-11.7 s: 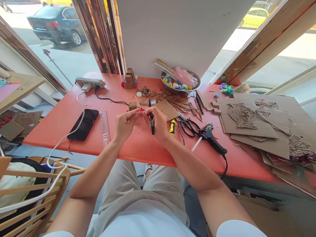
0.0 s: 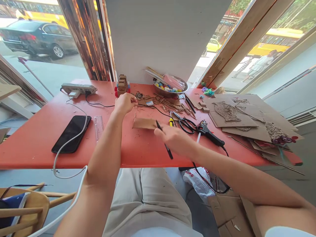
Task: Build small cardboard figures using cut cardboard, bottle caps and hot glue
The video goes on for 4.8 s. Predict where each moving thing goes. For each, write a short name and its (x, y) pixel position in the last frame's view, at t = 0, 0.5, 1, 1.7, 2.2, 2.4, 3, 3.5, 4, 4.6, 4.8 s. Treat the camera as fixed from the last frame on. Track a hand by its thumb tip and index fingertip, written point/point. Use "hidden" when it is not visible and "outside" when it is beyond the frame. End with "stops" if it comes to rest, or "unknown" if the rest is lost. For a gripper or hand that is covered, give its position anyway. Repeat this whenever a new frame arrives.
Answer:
black marker pen: (164, 140) (166, 141) (171, 114) (177, 113) (185, 113) (167, 127) (157, 146) (168, 131) (176, 118) (165, 131) (159, 135)
square cardboard piece: (146, 123) (145, 126) (152, 101) (157, 97) (161, 111) (150, 136) (143, 144) (151, 139) (151, 139) (141, 138) (137, 137)
clear plastic ruler: (99, 129) (99, 129) (99, 129) (99, 129) (99, 129) (99, 129) (108, 144) (136, 132) (164, 117) (156, 126) (148, 128)
right hand: (158, 131)/(152, 133) (160, 129)/(153, 132) (166, 109)/(156, 110) (160, 108)/(171, 108) (173, 108)/(170, 108) (157, 123)/(158, 123) (147, 159)/(148, 144) (149, 131)/(157, 129) (159, 115)/(167, 115) (157, 135)/(158, 128) (153, 136)/(150, 134)

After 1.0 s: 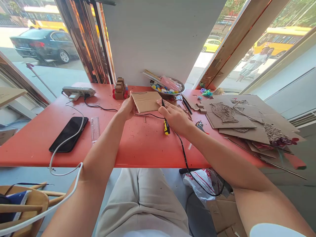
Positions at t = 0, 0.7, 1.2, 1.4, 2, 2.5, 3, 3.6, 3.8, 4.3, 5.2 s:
black marker pen: (165, 115) (172, 114) (179, 114) (162, 128) (151, 147) (160, 131) (169, 119) (158, 132) (153, 136) (149, 146) (152, 145)
square cardboard piece: (147, 102) (152, 98) (155, 112) (143, 137) (137, 144) (142, 139) (142, 139) (132, 138) (129, 138) (139, 147) (137, 147)
clear plastic ruler: (95, 131) (95, 131) (95, 131) (95, 131) (103, 143) (126, 131) (157, 118) (149, 127) (142, 128) (142, 141) (141, 139)
right hand: (160, 110)/(151, 111) (155, 110)/(166, 109) (167, 109)/(165, 109) (152, 124)/(152, 124) (141, 160)/(142, 145) (141, 131)/(150, 129) (152, 116)/(162, 116) (151, 136)/(152, 129) (147, 137)/(144, 134) (150, 144)/(141, 145) (144, 142)/(144, 146)

